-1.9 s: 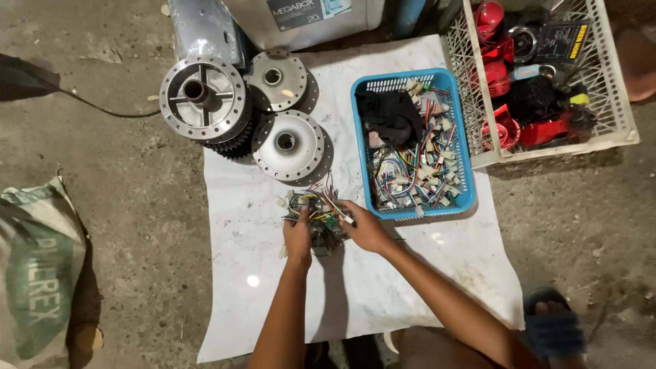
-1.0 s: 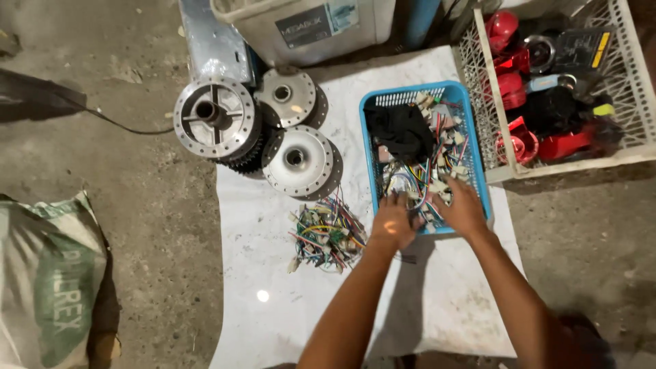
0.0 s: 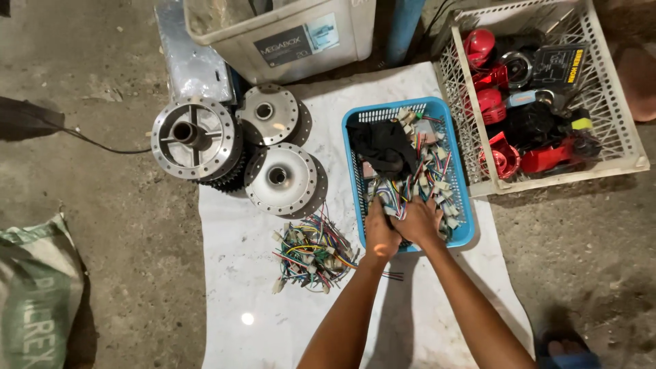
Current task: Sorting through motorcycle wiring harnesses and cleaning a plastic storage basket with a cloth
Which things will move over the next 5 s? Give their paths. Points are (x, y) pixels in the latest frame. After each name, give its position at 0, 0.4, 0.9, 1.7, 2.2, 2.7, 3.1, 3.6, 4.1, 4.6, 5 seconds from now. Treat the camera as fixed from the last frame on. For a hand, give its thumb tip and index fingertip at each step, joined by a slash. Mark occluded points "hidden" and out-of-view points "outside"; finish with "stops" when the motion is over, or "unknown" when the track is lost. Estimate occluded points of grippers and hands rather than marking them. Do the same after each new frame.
bunch of wiring harnesses with clear plastic bag: (398, 197) (402, 193) (403, 185) (328, 214) (309, 238) (314, 230) (309, 236) (310, 226) stops
left hand: (393, 224)/(379, 197) (390, 200)/(377, 183) (395, 195)/(392, 188) (320, 225)/(320, 218) (306, 249)/(295, 242) (311, 246)/(294, 234) (346, 221)/(332, 199) (403, 200)/(389, 199) (417, 193)/(406, 192) (420, 197)/(416, 195) (430, 196)/(420, 192)
right hand: (390, 218)/(404, 217) (406, 208)/(415, 208) (417, 203)/(417, 197) (346, 240)/(348, 225) (314, 264)/(321, 253) (327, 248)/(335, 223) (373, 224)/(375, 203) (432, 192)/(450, 174) (425, 191)/(439, 200) (425, 197)/(432, 206) (431, 193)/(438, 198)

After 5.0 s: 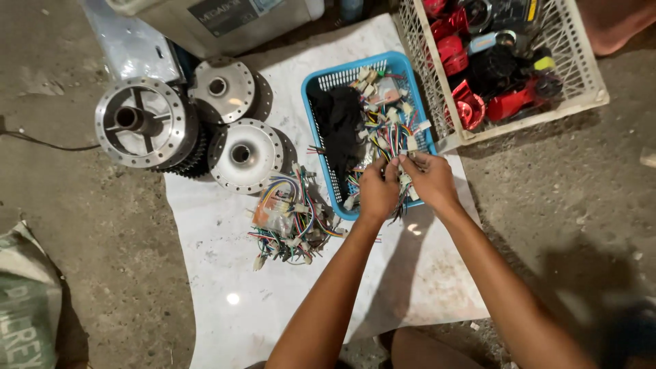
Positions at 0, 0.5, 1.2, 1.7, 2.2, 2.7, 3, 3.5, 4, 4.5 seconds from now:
bunch of colored wiring harnesses: (395, 144) (386, 137) (289, 195) (296, 207) (296, 205) (290, 202) stops
bunch of colored wiring harnesses: hidden hidden hidden hidden (376, 192) (396, 160) (405, 156) (411, 155) (427, 148) (411, 144)
left hand: (396, 161)/(387, 158) (384, 170)/(374, 161) (282, 228)/(275, 218) (288, 242)/(279, 231) (281, 228)/(265, 218) (392, 177)/(383, 170) (404, 170)/(394, 164) (406, 166)/(399, 159) (425, 158)/(416, 147) (412, 156)/(400, 143)
right hand: (397, 158)/(405, 161) (388, 165)/(397, 164) (287, 224)/(299, 226) (290, 243)/(296, 231) (312, 232)/(307, 215) (411, 164)/(412, 151) (410, 169)/(419, 159) (412, 164)/(418, 158) (426, 158)/(437, 149) (415, 155)/(425, 146)

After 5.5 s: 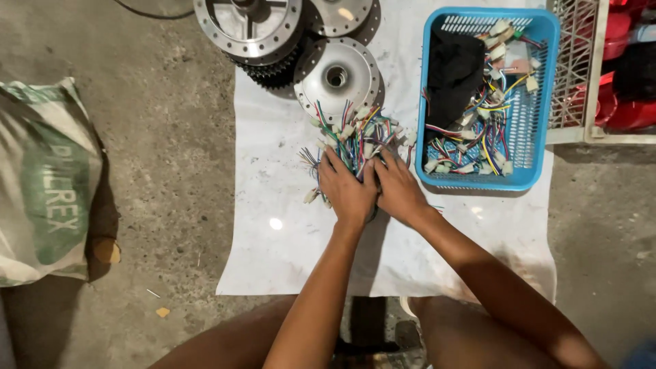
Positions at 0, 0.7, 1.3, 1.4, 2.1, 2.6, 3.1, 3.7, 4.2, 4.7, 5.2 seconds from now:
bunch of colored wiring harnesses: (354, 141) (355, 144) (322, 152) (322, 152) (322, 152) (322, 152) (322, 152) (322, 152) (322, 152) hidden hidden
bunch of wiring harnesses with long yellow wire: hidden hidden (495, 94) (491, 96) (487, 95) (476, 99) (485, 98) (522, 88) (423, 117) (358, 163) (347, 167)
left hand: (374, 163)/(329, 147) (372, 148)/(351, 129) (468, 113)/(461, 100) (468, 111)/(460, 97) (480, 113)/(477, 95) (461, 112)/(451, 106) (474, 113)/(440, 100) (526, 98)/(518, 96) (417, 132)/(414, 133) (348, 172)/(337, 165) (336, 174)/(307, 166)
right hand: (379, 190)/(374, 160) (390, 166)/(380, 155) (509, 100)/(520, 82) (504, 95)/(523, 76) (471, 110)/(491, 107) (463, 115)/(473, 124) (479, 118)/(477, 119) (527, 108)/(526, 122) (421, 148)/(424, 154) (356, 184)/(366, 194) (368, 183)/(373, 158)

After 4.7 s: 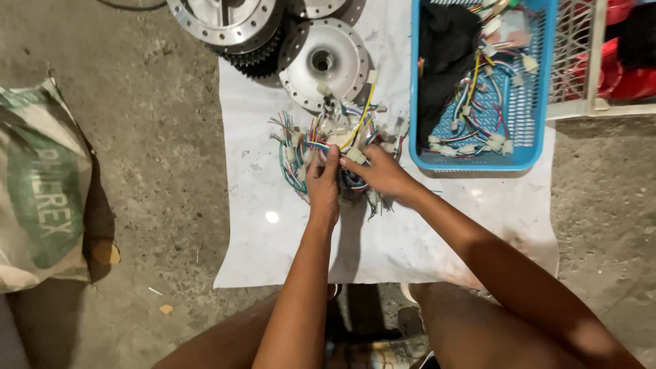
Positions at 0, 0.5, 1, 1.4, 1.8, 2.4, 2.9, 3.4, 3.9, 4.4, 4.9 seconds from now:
bunch of wiring harnesses with long yellow wire: (346, 141) (335, 146) (322, 128) (322, 128) (322, 128) (322, 128) (322, 128) (322, 128) hidden hidden hidden
bunch of wiring harnesses with orange and white packet: (500, 46) (500, 46) (500, 46) (500, 46) (477, 41) (466, 69) (499, 76) (461, 93) (340, 144) (371, 113) (371, 113)
small bunch of wires with white connectors: hidden hidden hidden hidden hidden hidden hidden hidden (469, 132) (469, 132) (461, 120)
left hand: (335, 150)/(324, 145) (322, 152)/(290, 145) (432, 110)/(433, 99) (446, 89)/(440, 87) (453, 79)/(440, 85) (453, 73)/(440, 78) (489, 63)/(479, 67) (434, 93)/(421, 101) (317, 143)/(304, 147) (333, 140)/(305, 122) (440, 138)/(413, 134)
right hand: (343, 162)/(355, 173) (356, 161)/(361, 135) (439, 124)/(435, 118) (497, 39)/(507, 16) (457, 61)/outside (451, 82)/(461, 80) (483, 91)/(494, 71) (443, 112)/(456, 91) (347, 172)/(344, 157) (408, 159)/(397, 141) (465, 135)/(482, 108)

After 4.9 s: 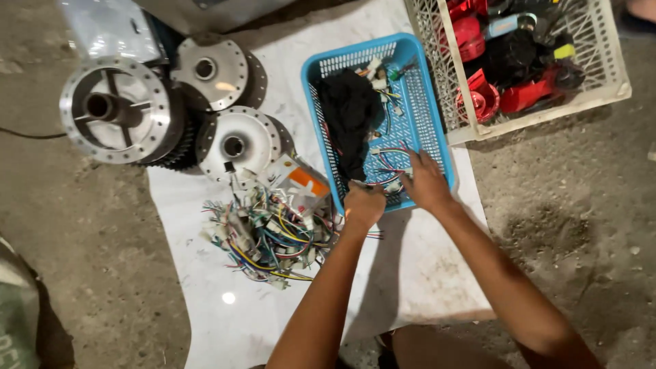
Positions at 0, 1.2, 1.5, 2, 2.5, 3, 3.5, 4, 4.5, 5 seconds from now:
small bunch of wires with white connectors: (390, 170) (374, 173) (372, 172) (371, 171) (361, 157) (279, 221) (278, 219) hidden hidden hidden
black cloth: (348, 111) (348, 111) (348, 111) (348, 111) (348, 111) (348, 111) (348, 111) (348, 111) (357, 116) (369, 128)
left hand: (380, 187)/(358, 186) (368, 179)/(367, 189) (372, 180)/(369, 187) (367, 179)/(365, 179) (356, 159)/(344, 156) (277, 212)/(285, 206) (281, 221)/(269, 219) (336, 138)/(323, 131) (358, 124)/(345, 136) (364, 131)/(349, 124)
right hand: (401, 178)/(409, 152) (383, 198)/(388, 174) (383, 198)/(386, 176) (381, 197)/(383, 177) (372, 182)/(365, 168) (286, 247)/(290, 218) (301, 230)/(296, 210) (375, 141)/(371, 131) (372, 108)/(369, 70) (378, 131)/(388, 123)

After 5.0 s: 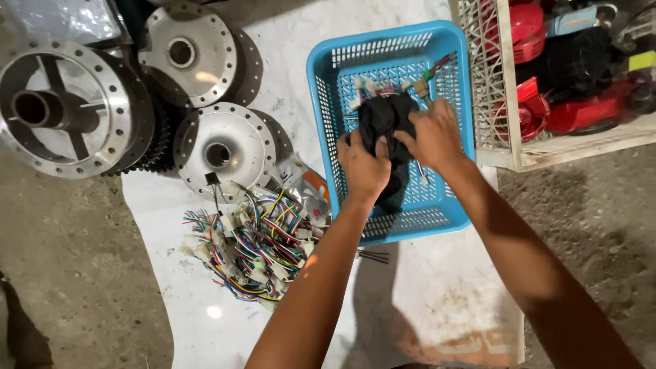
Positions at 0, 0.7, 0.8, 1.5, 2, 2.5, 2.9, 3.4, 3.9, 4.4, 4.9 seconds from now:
bunch of colored wiring harnesses: (374, 90) (394, 85) (393, 85) (381, 92) (396, 129) (401, 124) (403, 148) (290, 219) (254, 256) (258, 270) (255, 248)
black cloth: (387, 128) (391, 126) (394, 126) (402, 143) (384, 67) stops
left hand: (383, 139)/(364, 129) (396, 125)/(379, 116) (389, 131)/(379, 123) (414, 165)/(383, 156) (374, 104)/(357, 109) (399, 126)/(376, 132) (401, 153)/(396, 151) (279, 239)/(274, 226) (241, 285)/(231, 275) (224, 278)/(214, 275) (336, 204)/(337, 200)
right hand: (399, 136)/(412, 125) (414, 114)/(412, 116) (413, 111)/(410, 113) (427, 107)/(412, 110) (416, 111)/(410, 108) (402, 130)/(403, 124) (413, 166)/(412, 152) (305, 241)/(298, 222) (267, 276)/(265, 259) (280, 292)/(268, 258) (380, 129)/(380, 106)

